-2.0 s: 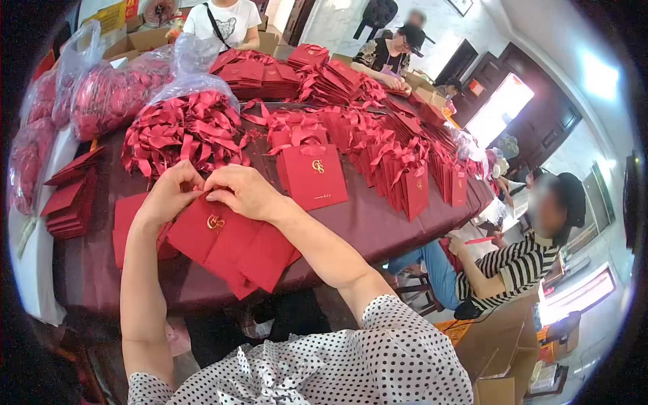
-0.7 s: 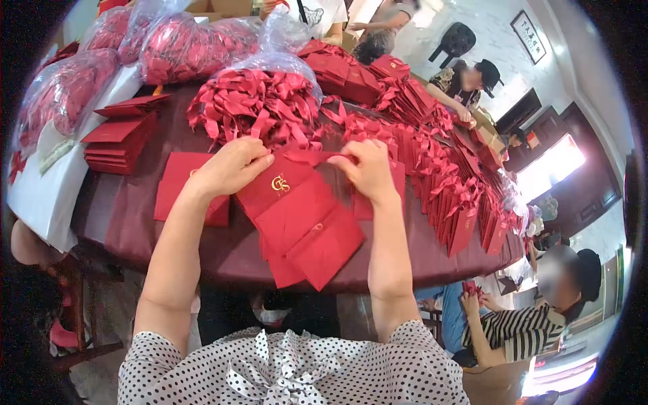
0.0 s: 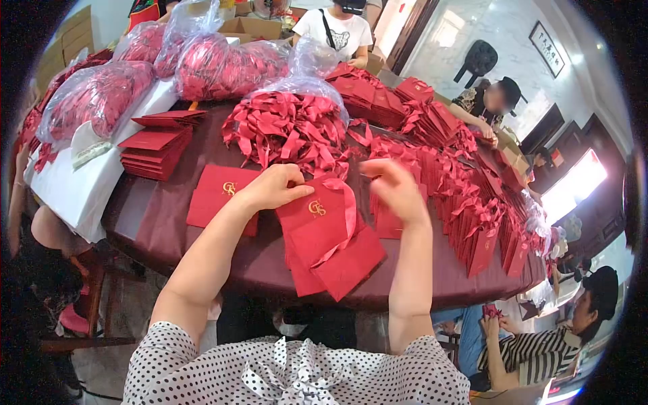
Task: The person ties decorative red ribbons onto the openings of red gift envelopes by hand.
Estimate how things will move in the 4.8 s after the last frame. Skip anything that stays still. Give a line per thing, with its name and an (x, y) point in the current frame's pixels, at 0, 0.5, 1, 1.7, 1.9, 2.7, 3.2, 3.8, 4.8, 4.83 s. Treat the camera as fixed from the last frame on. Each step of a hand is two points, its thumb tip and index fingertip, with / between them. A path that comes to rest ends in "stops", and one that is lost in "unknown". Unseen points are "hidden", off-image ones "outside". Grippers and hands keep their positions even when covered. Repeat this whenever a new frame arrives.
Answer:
red paper gift bag with gold logo: (319, 223) (315, 214) (319, 214) (325, 226) (324, 224) (321, 227) (329, 230) (370, 168) (326, 184) (326, 184)
red paper gift bag with gold logo: (349, 261) (349, 261) (349, 261) (349, 261) (349, 261) (349, 261) (349, 261) (336, 222) (332, 237) (332, 237)
stack of flat red gift bags: (304, 274) (304, 274) (304, 274) (304, 274) (304, 274) (304, 274) (304, 274) (332, 270) (323, 258) (323, 258)
red satin ribbon: (347, 215) (344, 185) (379, 173) (324, 178) (319, 177) (320, 183) hidden hidden (336, 164) (335, 164)
left hand: (310, 191)/(297, 188) (301, 182)/(287, 181) (308, 177)/(289, 180) (317, 176)/(323, 182) (316, 178)/(321, 184) (314, 169)/(314, 181) (318, 182)/(312, 183) (329, 267)/(350, 255) (311, 188)/(303, 179) (311, 191)/(305, 181)
right hand: (367, 184)/(364, 164) (370, 193)/(366, 182) (432, 164)/(426, 157) (325, 183)/(328, 177) (322, 180)/(325, 175) (317, 195)/(322, 188) (316, 198)/(320, 187) (392, 157)/(396, 152) (327, 201)/(332, 195) (326, 202)/(332, 197)

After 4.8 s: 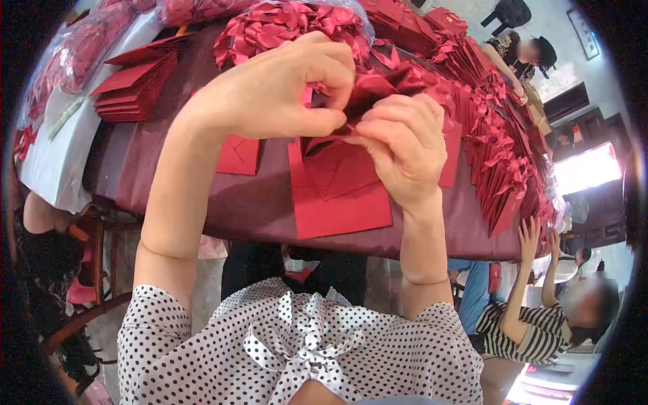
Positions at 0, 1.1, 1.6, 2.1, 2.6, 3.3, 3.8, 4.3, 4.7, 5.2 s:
red paper gift bag with gold logo: (355, 109) (365, 147) (361, 157) (397, 136) (370, 145) (317, 167) (305, 158) (317, 152) (322, 142) (319, 144)
red satin ribbon: (373, 81) (408, 112) (408, 118) (404, 62) hidden hidden hidden hidden hidden hidden
red satin ribbon: hidden hidden hidden hidden hidden hidden (357, 94) (362, 85) (347, 65) (335, 84)
left hand: (333, 118)/(323, 103) (388, 119)/(383, 115) (399, 111)/(392, 106) outside (391, 52)/(386, 32) (328, 124)/(323, 119) (313, 114)/(308, 108) (313, 105)/(304, 103) (312, 96)/(310, 94) (314, 99)/(313, 94)
right hand: (353, 136)/(363, 129) (365, 175)/(400, 158) (368, 187)/(397, 163) (378, 214)/(435, 136) (452, 123)/(436, 83) (382, 97)/(377, 85) (375, 104)/(365, 98) (374, 90)/(369, 85) (361, 74)/(359, 65) (342, 95)/(341, 90)

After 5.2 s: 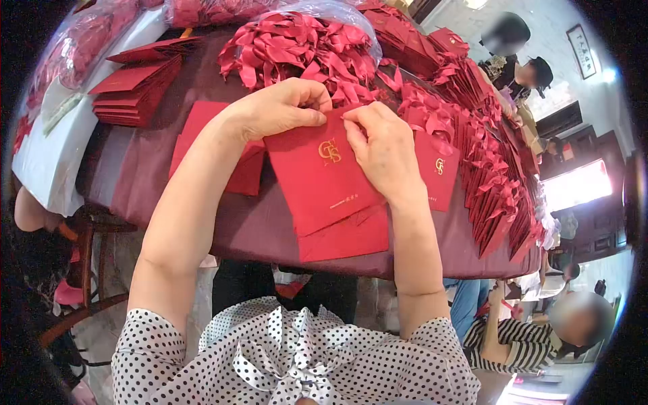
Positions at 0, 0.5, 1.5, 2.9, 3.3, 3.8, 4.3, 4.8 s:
red paper gift bag with gold logo: (326, 170) (327, 174) (326, 172) (351, 144) (360, 178) (354, 184) (358, 184) (349, 198)
red satin ribbon: (346, 110) (341, 110) (320, 78) (424, 105) (396, 125) (370, 132) (373, 140) (365, 157)
left hand: (324, 123)/(323, 118) (324, 125)/(325, 121) (281, 53)/(283, 59) (311, 60)/(311, 71) (346, 109)/(350, 120) (353, 117)/(355, 123) (355, 121)/(346, 120) (330, 160)/(328, 159)
right hand: (353, 122)/(353, 116) (347, 120)/(352, 113) (345, 128)/(364, 109) (492, 132)/(479, 96) (397, 113)/(402, 112) (359, 138)/(363, 139) (356, 138)/(367, 137) (342, 165)/(361, 157)

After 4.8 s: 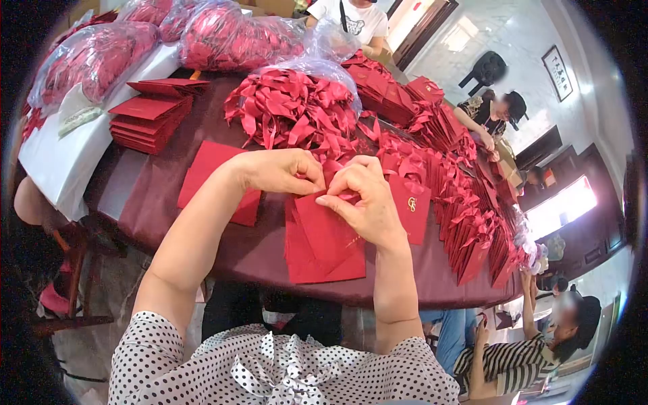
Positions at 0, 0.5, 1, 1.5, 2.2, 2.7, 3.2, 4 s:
red paper gift bag with gold logo: (330, 225) (335, 227) (360, 216) (382, 210) (411, 219) stops
red paper gift bag with gold logo: (325, 202) (325, 202) (325, 202) (325, 202) (337, 208) (310, 226) (311, 219) (318, 214)
red satin ribbon: (342, 192) (349, 168) (335, 178) (353, 155) (421, 189) stops
red satin ribbon: hidden hidden hidden hidden hidden (339, 167) (342, 153) (349, 156)
left hand: (316, 196)/(314, 196) (324, 197)/(326, 194) (301, 144)/(296, 141) (328, 140)/(326, 153) (328, 218)/(332, 168) (310, 181)/(303, 175) (310, 177)/(305, 173) (314, 170)/(310, 170)
right hand: (325, 199)/(340, 193) (330, 204)/(343, 195) (345, 223)/(364, 206) (403, 192)/(420, 185) (360, 189)/(370, 176) (352, 166)/(349, 157) (359, 148)/(349, 143) (355, 154)/(354, 149)

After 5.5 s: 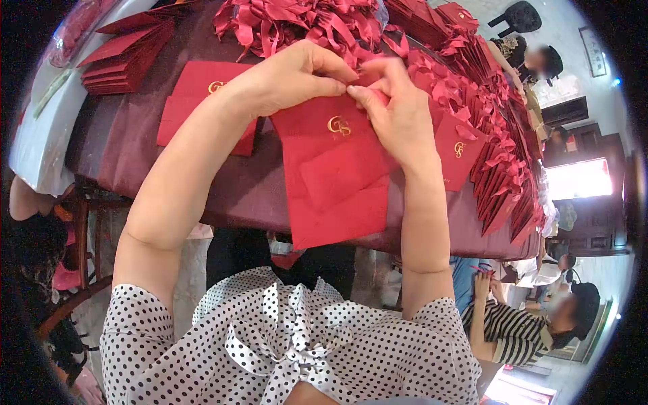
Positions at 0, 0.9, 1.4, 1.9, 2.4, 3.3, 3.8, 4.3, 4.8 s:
red paper gift bag with gold logo: (336, 147) (327, 154) (324, 94) (338, 92) (336, 79) (313, 72) (327, 97) (341, 107) (353, 117)
stack of flat red gift bags: (339, 216) (339, 216) (339, 216) (339, 216) (339, 216) (342, 174) (337, 187) stops
red satin ribbon: (371, 89) (344, 58) (398, 76) (421, 57) (394, 74) (351, 91) (351, 91) (377, 102) (425, 61)
left hand: (342, 89)/(354, 84) (318, 48)/(328, 37) (309, 58)/(300, 52) (326, 52)/(314, 48) (310, 15)/(306, 26) (302, 9)/(303, 18) (316, 27)/(322, 36) (341, 37)/(334, 60) (337, 48)/(344, 54)
right hand: (355, 85)/(366, 78) (354, 105)/(369, 94) (429, 105)/(448, 85) (488, 97)/(499, 69) (387, 99)/(397, 84) (386, 107)/(391, 93) (370, 185)/(332, 173) (366, 97)/(361, 97) (447, 60)/(449, 64)

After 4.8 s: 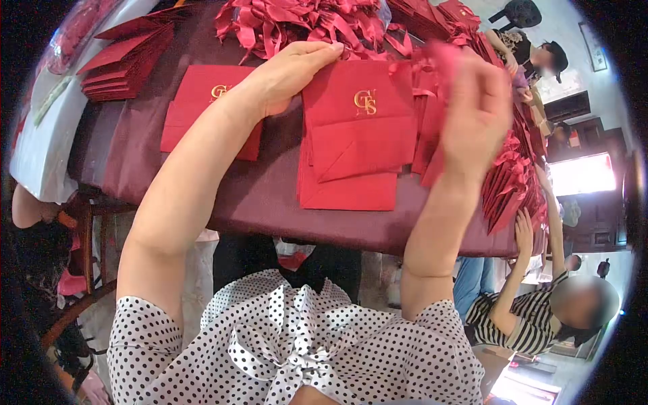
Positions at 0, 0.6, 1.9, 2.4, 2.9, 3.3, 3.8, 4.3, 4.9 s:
red paper gift bag with gold logo: (359, 119) (362, 132) (356, 139) (343, 155) (377, 154) (406, 62) (307, 162) (308, 152) (315, 142)
red satin ribbon: (430, 61) (400, 83) (366, 74) (358, 85) (366, 88) (386, 32) hidden hidden hidden
red satin ribbon: hidden hidden hidden hidden hidden hidden hidden (362, 63) (342, 74)
left hand: (341, 49)/(348, 55) (347, 69)/(349, 74) (351, 70)/(348, 74) (321, 116)/(317, 109) (331, 38)/(333, 56) outside (341, 108)/(331, 93) (329, 107)/(321, 88) (326, 78)/(330, 79)
right hand: (454, 61)/(456, 64) (385, 74)/(392, 74) (349, 110)/(365, 98) (341, 130)/(353, 108) (359, 150)/(390, 126) (411, 110)/(431, 90) (353, 96)/(349, 85) (368, 69)/(366, 59) (357, 84)/(354, 73)

